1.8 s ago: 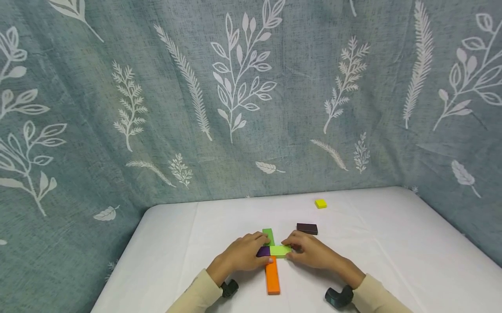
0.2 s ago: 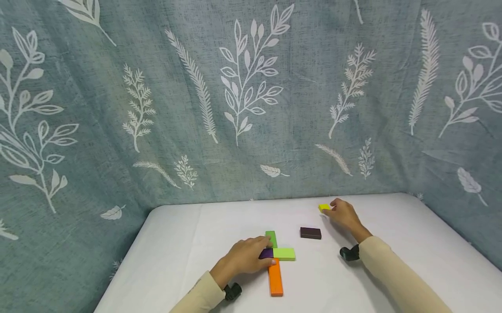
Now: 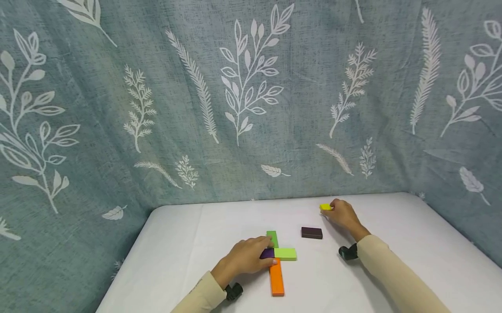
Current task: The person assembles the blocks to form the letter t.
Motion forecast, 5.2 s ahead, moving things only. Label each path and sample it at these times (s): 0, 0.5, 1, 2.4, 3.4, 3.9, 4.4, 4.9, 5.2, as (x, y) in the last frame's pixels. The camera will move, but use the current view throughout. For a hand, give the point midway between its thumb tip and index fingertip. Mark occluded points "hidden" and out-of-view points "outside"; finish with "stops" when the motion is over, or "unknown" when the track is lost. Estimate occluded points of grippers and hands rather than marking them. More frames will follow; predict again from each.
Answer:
small yellow block: (325, 208) (326, 207) (326, 207) (317, 224) (310, 255) (306, 272) (298, 287) (292, 295) (291, 300)
right hand: (330, 208) (331, 206) (331, 207) (323, 223) (317, 254) (314, 271) (307, 285) (299, 294) (297, 296)

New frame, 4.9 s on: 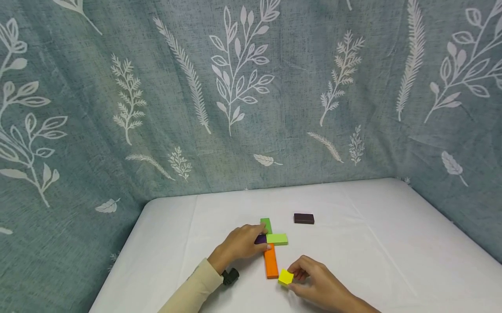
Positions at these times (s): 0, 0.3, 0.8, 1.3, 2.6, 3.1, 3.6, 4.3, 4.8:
right hand: (292, 276) (290, 278) (288, 281) (288, 281) (288, 282) (288, 283) (295, 268) (316, 215) (310, 215)

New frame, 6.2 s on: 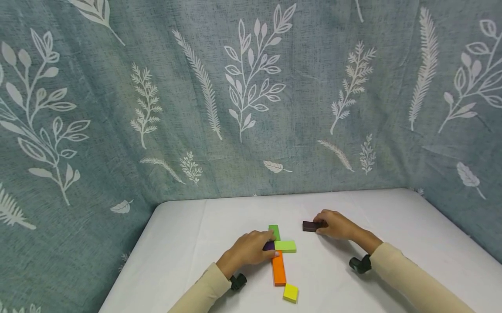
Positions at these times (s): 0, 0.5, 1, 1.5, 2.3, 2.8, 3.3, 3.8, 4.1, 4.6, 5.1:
dark brown rectangular block: (313, 226) (314, 226) (314, 228) (314, 233) (318, 253) (319, 270) (316, 290) (314, 294) stops
right hand: (318, 225) (320, 224) (320, 226) (321, 231) (325, 250) (326, 267) (323, 284) (321, 289) stops

